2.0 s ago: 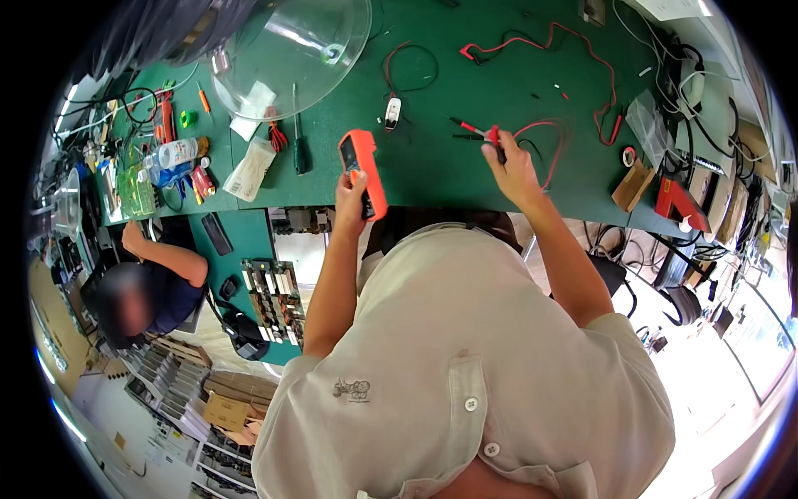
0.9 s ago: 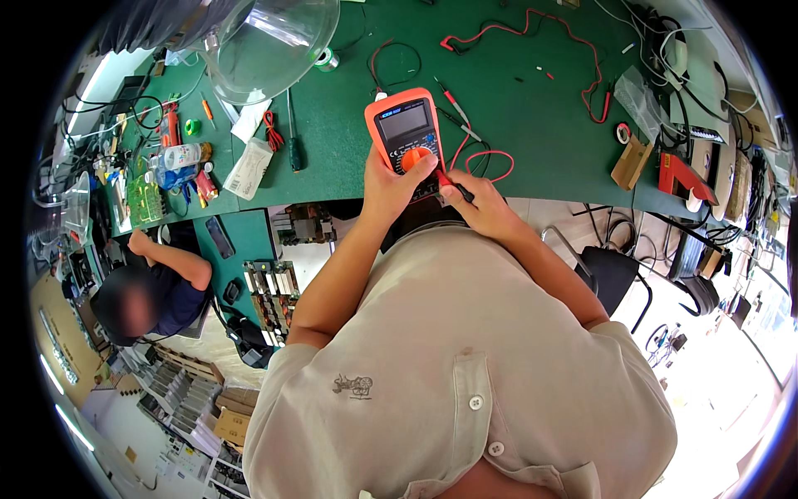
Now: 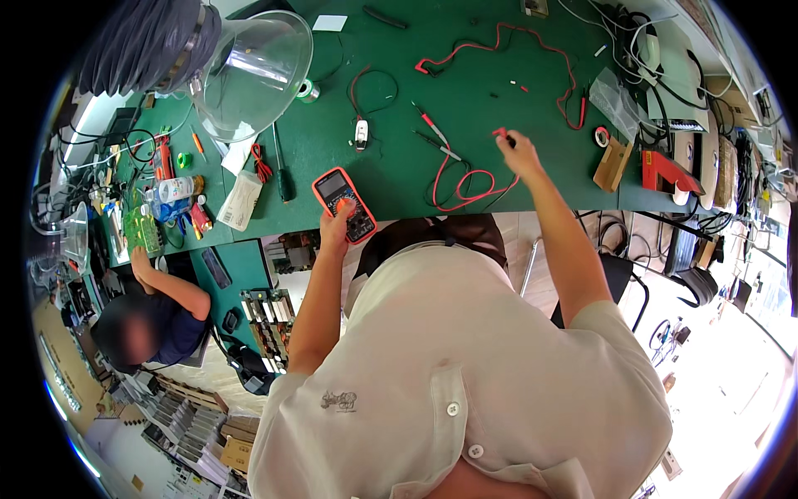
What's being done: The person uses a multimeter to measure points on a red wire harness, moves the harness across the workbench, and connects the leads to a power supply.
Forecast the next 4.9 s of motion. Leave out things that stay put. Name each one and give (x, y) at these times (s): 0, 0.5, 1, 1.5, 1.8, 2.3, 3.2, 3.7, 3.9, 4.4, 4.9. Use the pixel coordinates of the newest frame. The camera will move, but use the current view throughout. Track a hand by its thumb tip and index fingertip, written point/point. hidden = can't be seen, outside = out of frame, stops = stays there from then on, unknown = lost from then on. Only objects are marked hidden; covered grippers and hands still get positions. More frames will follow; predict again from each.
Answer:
orange digital multimeter: (344, 205) (346, 217) (345, 232) (350, 199) (355, 193) (370, 152) (365, 174) (363, 190) (359, 196) (363, 204) (361, 189)
red test lead with red-and-gray probe: (468, 193) (483, 184) stops
black test lead with black-and-gray probe: (471, 200) (493, 203) stops
red test lead with all-red probe: (546, 46) (546, 46) (516, 27) (530, 34) (513, 48) (503, 86) (507, 94) (508, 98) (499, 99) (494, 97) (490, 92)
left hand: (352, 202)/(348, 197) (352, 215)/(350, 213) (354, 229)/(350, 226) (359, 197)/(355, 192) (362, 190)/(362, 186) (390, 154)/(384, 145) (384, 179)/(375, 170) (378, 195)/(371, 187) (373, 197)/(365, 190) (374, 204)/(370, 198) (371, 190)/(370, 181)
right hand: (497, 137)/(502, 141) (459, 92)/(455, 78) (426, 64)/(420, 54) (433, 66)/(429, 62) (434, 94)/(434, 79) (422, 175)/(426, 166) (410, 206)/(413, 197) (409, 215)/(408, 210) (421, 215)/(418, 213) (507, 115)/(505, 111) (537, 142)/(545, 133)

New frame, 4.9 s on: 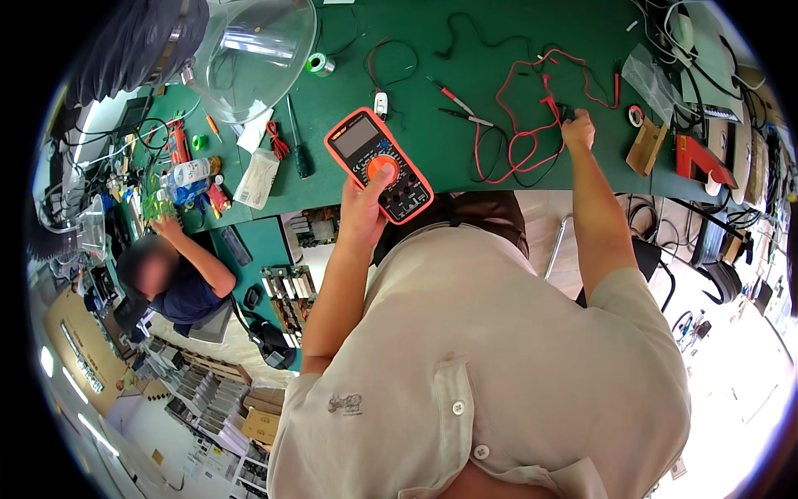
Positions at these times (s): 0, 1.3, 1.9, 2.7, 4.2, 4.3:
orange digital multimeter: (379, 165) (411, 134) (392, 174) (370, 154) stops
black test lead with black-and-gray probe: (521, 178) (504, 164) (455, 174) (456, 164) stops
red test lead with all-red probe: (517, 64) (517, 64) (517, 64) (507, 60) (538, 92) (538, 93)
left hand: (389, 166)/(389, 156) (403, 145)/(433, 115) (396, 174)/(393, 166) (376, 151)/(366, 150) (490, 189)/(493, 178) (493, 191)/(496, 180)
right hand: (568, 118)/(577, 108) (558, 137)/(539, 127) (541, 130)/(542, 118) (529, 98)/(528, 99) (498, 191)/(495, 187) (501, 191)/(497, 188)

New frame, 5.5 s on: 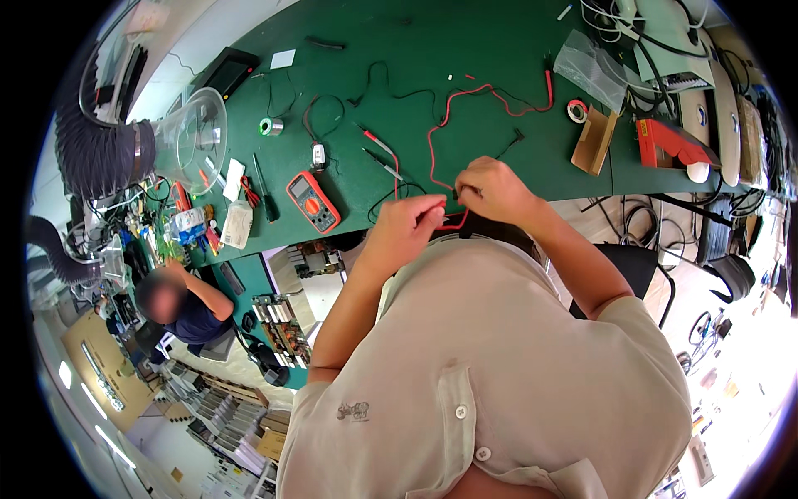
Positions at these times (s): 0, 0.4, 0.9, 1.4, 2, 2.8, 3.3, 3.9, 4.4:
black test lead with black-and-gray probe: (379, 202) (379, 202) (492, 188) (378, 207) stops
left hand: (438, 208)/(441, 198) (414, 178)/(419, 172) (419, 188)/(426, 186) (447, 192)/(440, 193) (449, 185)/(442, 192) (450, 205)/(446, 207) stops
right hand: (467, 189)/(465, 191) (493, 144)/(489, 147) (504, 135)/(513, 143) (453, 194)/(460, 189) (457, 187)/(468, 191) (450, 198)/(461, 207) (455, 191)/(466, 201) stops

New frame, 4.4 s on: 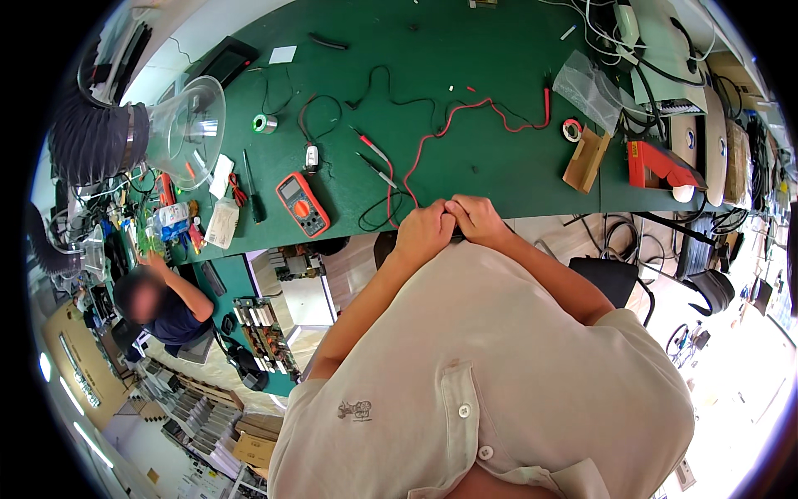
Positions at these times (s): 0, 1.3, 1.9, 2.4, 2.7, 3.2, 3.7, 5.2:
black test lead with black-and-gray probe: (367, 217) (367, 215) (367, 215) (367, 215) (367, 215) (367, 215) (367, 215) (387, 187)
red test lead with all-red probe: (446, 126) (430, 121) stops
black test lead with all-black probe: (420, 100) (423, 100) (430, 108) (411, 119) (432, 134) (437, 134) (469, 119) (472, 116)
left hand: (447, 213)/(441, 216) (354, 110)/(348, 118) (389, 121)/(384, 125) (444, 183)/(443, 179) (466, 215)/(466, 216) (464, 217)/(462, 220) (409, 167)/(410, 177) (360, 158)/(358, 170)
right hand: (449, 204)/(458, 211) (507, 143)/(522, 134) (462, 140)/(459, 144) (444, 165)/(445, 167) (464, 196)/(464, 194) (465, 200)/(464, 198) (495, 152)/(497, 153) (422, 220)/(431, 224)

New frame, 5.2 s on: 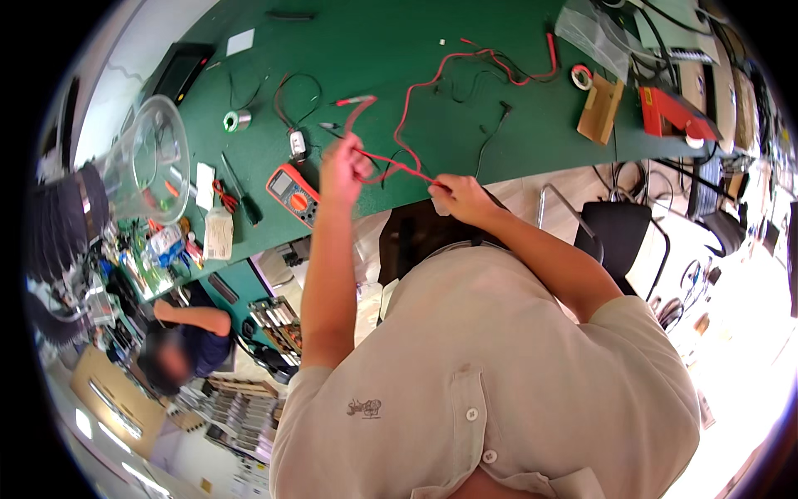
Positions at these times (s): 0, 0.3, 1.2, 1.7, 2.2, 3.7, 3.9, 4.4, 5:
red test lead with red-and-gray probe: (393, 163) (398, 128) (384, 109) (417, 99) (420, 98) (425, 98) (426, 96) (426, 96) (416, 99)
black test lead with black-and-gray probe: (390, 162) (398, 149) (391, 104) (423, 95) (435, 94) (453, 109) (467, 111) (452, 116) (452, 116)
left hand: (353, 135)/(354, 149) (291, 72)/(296, 82) (355, 123)/(357, 123) (372, 156)/(364, 139) (408, 160)/(403, 162) (461, 164)/(455, 158) (417, 153)/(412, 151) (368, 157)/(360, 156) (413, 178)/(407, 173)
right hand: (434, 190)/(443, 193) (475, 199)/(477, 205) (471, 84)/(457, 96) (497, 123)/(497, 128) (491, 142)/(501, 130) (479, 175)/(480, 163) (489, 155)/(489, 145) (482, 162)/(486, 156) (483, 152)/(488, 150)

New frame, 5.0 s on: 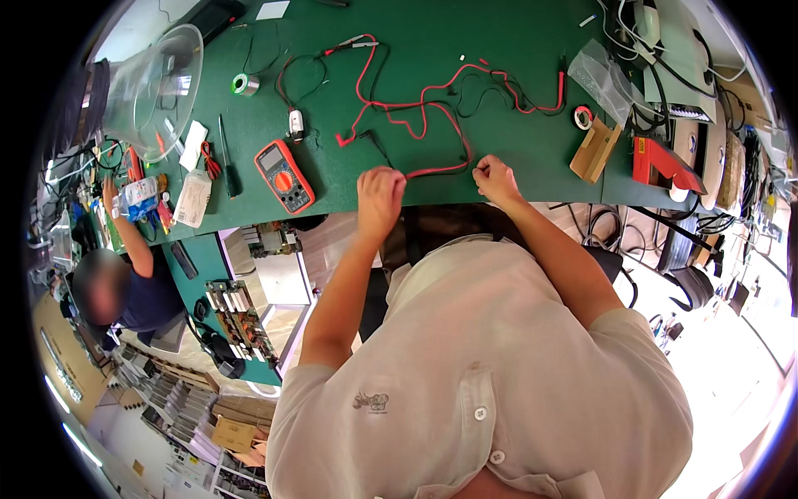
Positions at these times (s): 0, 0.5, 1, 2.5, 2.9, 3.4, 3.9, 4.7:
red test lead with red-and-gray probe: (424, 105) (411, 70) (413, 78) (347, 106) (334, 119) (371, 94) (363, 80) (265, 141)
red test lead with all-red probe: (443, 86) (443, 86) (443, 86) (407, 94) (401, 104) (390, 99) (397, 91) (382, 74)
left hand: (403, 181)/(399, 174) (349, 127)/(337, 125) (334, 125)/(330, 128) (293, 171)/(294, 165) (286, 152)/(306, 145) (265, 170)/(269, 172) (255, 138)/(277, 150) (103, 182)/(144, 157)
right hand: (474, 172)/(479, 172) (472, 172)/(478, 167) (500, 145)/(500, 147) (518, 100)/(530, 92) (365, 155)/(370, 118) (433, 62)/(424, 72) (372, 145)/(367, 134) (384, 98)/(380, 112)

